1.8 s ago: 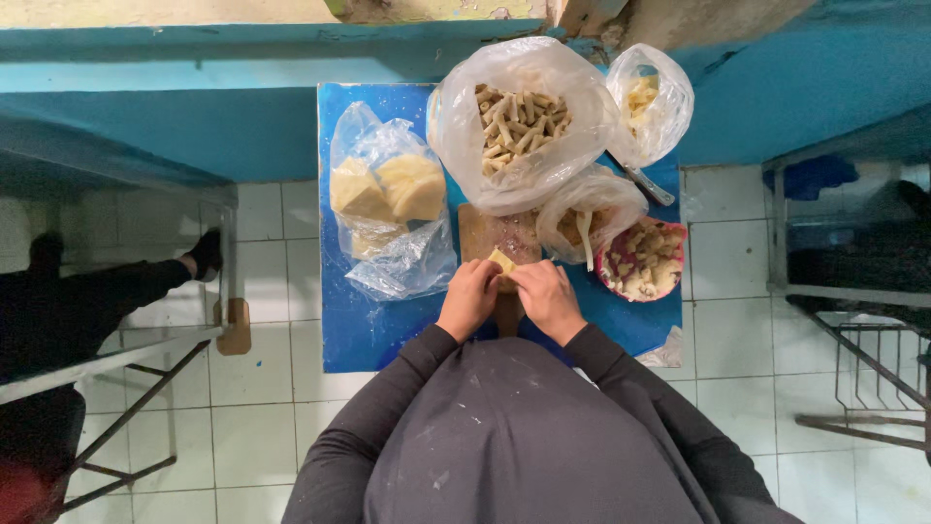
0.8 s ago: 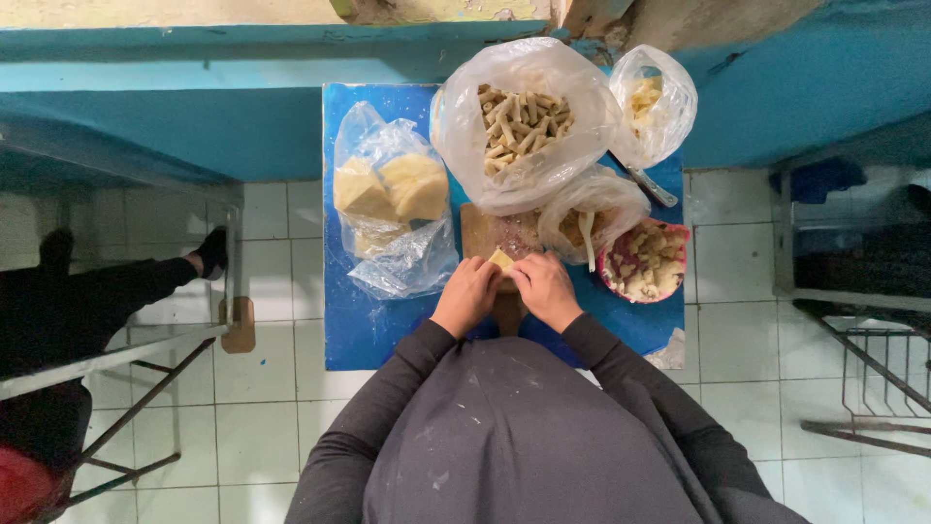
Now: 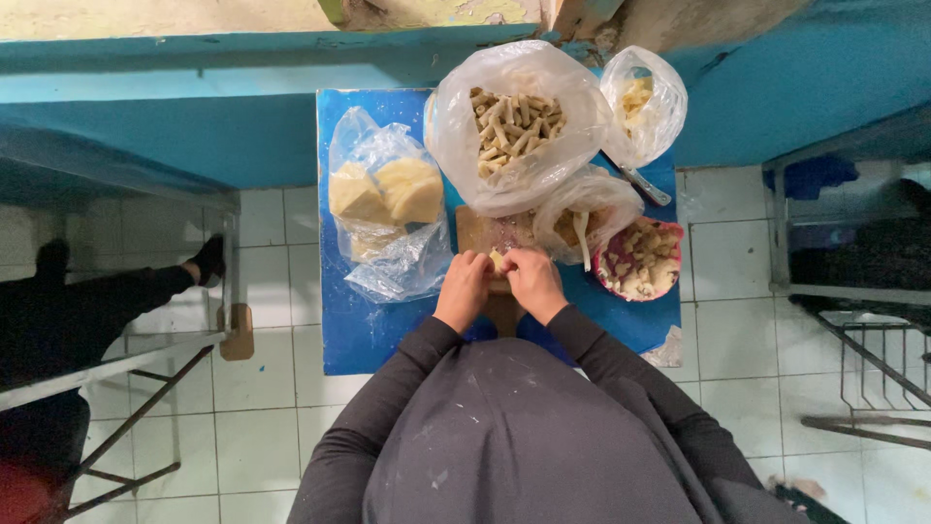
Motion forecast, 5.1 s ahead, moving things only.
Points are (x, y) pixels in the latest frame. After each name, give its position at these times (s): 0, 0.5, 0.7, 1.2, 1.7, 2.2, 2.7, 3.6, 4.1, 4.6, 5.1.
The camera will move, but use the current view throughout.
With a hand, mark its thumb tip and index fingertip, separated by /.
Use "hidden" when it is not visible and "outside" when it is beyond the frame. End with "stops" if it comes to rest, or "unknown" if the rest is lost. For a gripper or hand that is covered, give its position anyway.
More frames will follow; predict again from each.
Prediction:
small white plastic spoon: (582, 236) (582, 236) (582, 236) (582, 236) (582, 236) (582, 236) (582, 236) (574, 231) (587, 225) (596, 231) (565, 251)
left hand: (489, 273)/(491, 268) (490, 276)/(494, 268) (492, 263)/(493, 260) (491, 273)/(495, 266) (488, 269)/(492, 261) (488, 265)/(492, 253) (489, 266)/(482, 234) (506, 212)/(494, 166) (482, 277)/(474, 270) stops
right hand: (507, 266)/(504, 263) (501, 271)/(499, 268) (495, 259)/(500, 258) (504, 270)/(500, 265) (507, 259)/(499, 256) (503, 257)/(495, 250) (504, 241)/(497, 223) (582, 260)/(577, 245) (586, 226)/(590, 215) (601, 216)/(608, 218) (591, 241)/(586, 243)

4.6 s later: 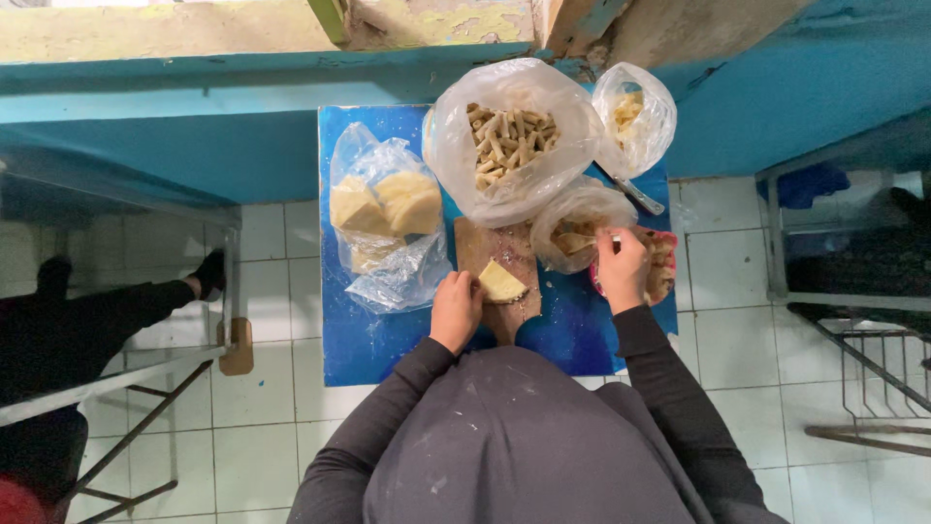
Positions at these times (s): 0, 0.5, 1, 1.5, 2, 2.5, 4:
small white plastic spoon: (594, 242) (563, 262) (521, 280) (520, 281) (585, 248) stops
right hand: (598, 226)/(605, 229) (589, 251)/(584, 253) (529, 280)/(533, 277) (529, 285)/(531, 281) (612, 249)/(607, 248) (668, 278)/(657, 259) (661, 271)/(641, 261)

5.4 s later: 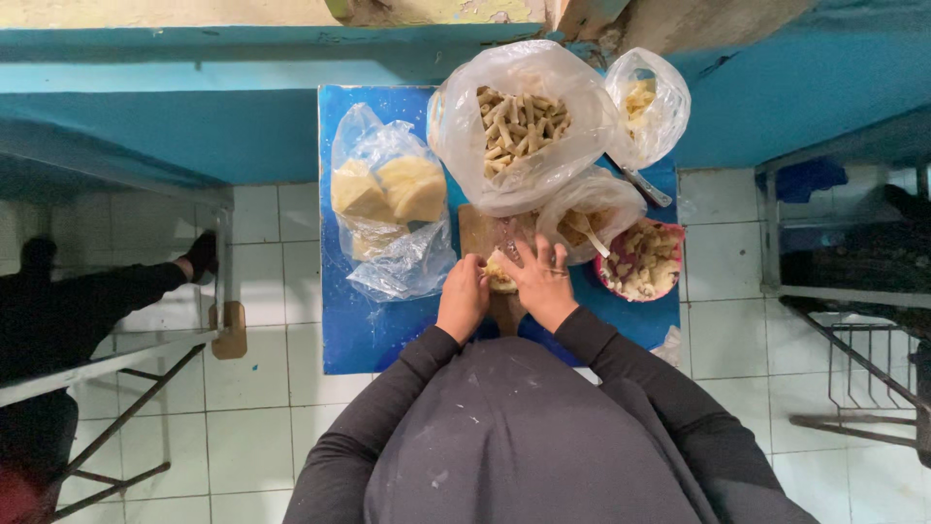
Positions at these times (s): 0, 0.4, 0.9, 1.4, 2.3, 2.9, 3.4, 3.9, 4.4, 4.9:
left hand: (485, 278)/(482, 263) (484, 278)/(482, 262) (484, 279)/(480, 264) (485, 279)/(481, 263) (491, 278)/(492, 262) (488, 285)/(496, 276) (499, 291)/(494, 278) (490, 269)/(483, 260) (497, 275)/(497, 269) (490, 273)/(496, 264)
right hand: (523, 272)/(502, 255) (527, 276)/(508, 262) (552, 299)/(523, 283) (541, 298)/(529, 286) (515, 280)/(520, 278) (512, 279)/(514, 264) (509, 277)/(509, 273) (501, 264)/(510, 268) (504, 275)/(499, 265) (502, 262)/(498, 257)

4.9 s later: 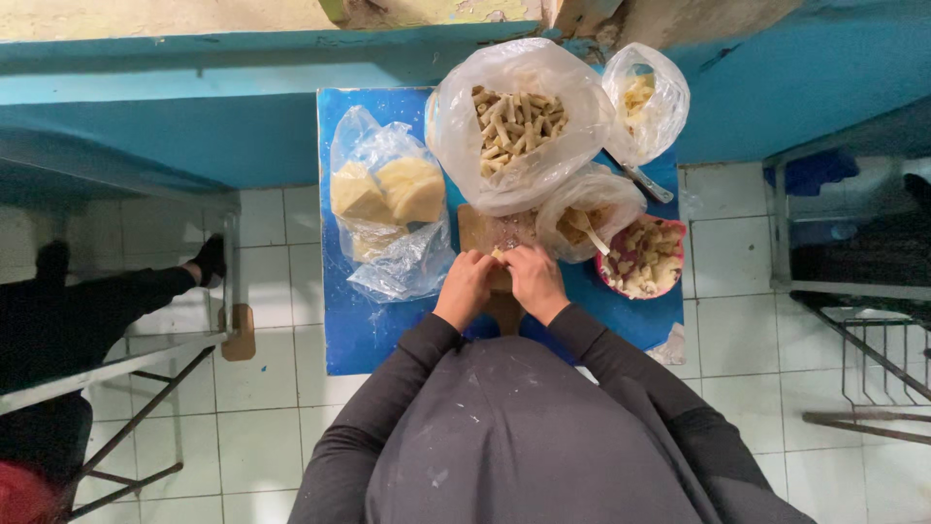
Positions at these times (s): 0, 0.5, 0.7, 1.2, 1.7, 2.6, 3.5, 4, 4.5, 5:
left hand: (493, 273)/(498, 264) (489, 269)/(494, 260) (496, 263)/(492, 259) (493, 273)/(492, 267) (495, 270)/(494, 265) (483, 264)/(476, 232) (475, 282)/(470, 265) (476, 293)/(471, 276) stops
right hand: (504, 262)/(500, 257) (495, 253)/(496, 252) (502, 259)/(495, 254) (501, 266)/(501, 265) (504, 269)/(500, 263) (504, 254)/(498, 238) (573, 216)/(580, 182) (651, 293)/(639, 268) (634, 272)/(624, 262) (641, 263)/(637, 259)

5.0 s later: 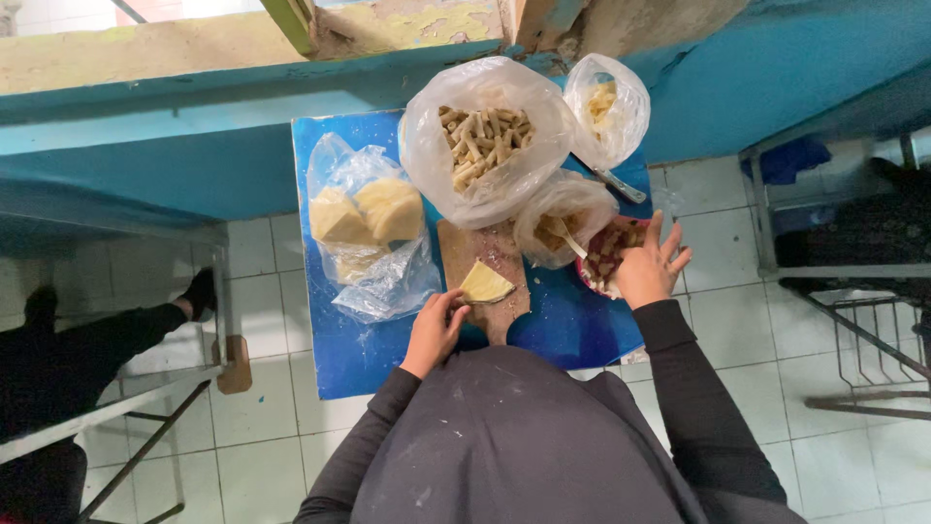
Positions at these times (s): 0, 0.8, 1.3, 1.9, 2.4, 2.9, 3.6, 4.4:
left hand: (466, 309)/(460, 291) (468, 309)/(463, 291) (468, 309)/(463, 291) (469, 310)/(464, 292) (470, 310)/(464, 291) (473, 286)/(463, 279) (474, 291)/(463, 286) (469, 294)/(464, 291)
right hand: (627, 263)/(623, 260) (632, 283)/(622, 277) (627, 284)/(616, 280) (632, 290)/(618, 288) (625, 295)/(611, 299) (509, 283)/(475, 270) (514, 283)/(491, 258) (516, 292)/(488, 266)

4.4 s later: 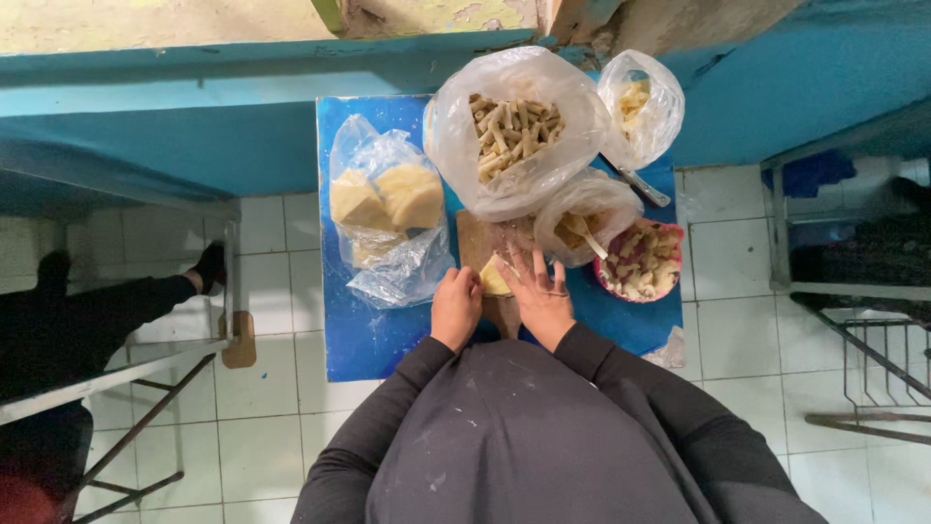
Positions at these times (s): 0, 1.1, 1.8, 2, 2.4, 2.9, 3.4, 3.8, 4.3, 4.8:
right hand: (526, 287)/(500, 259) (525, 287)/(497, 255) (531, 294)/(502, 273) (541, 299)/(515, 282) (528, 296)/(498, 281) (508, 278)/(500, 282) (526, 298)/(507, 274) (568, 266)/(583, 256) (593, 227)/(592, 220) (618, 238)/(613, 234)

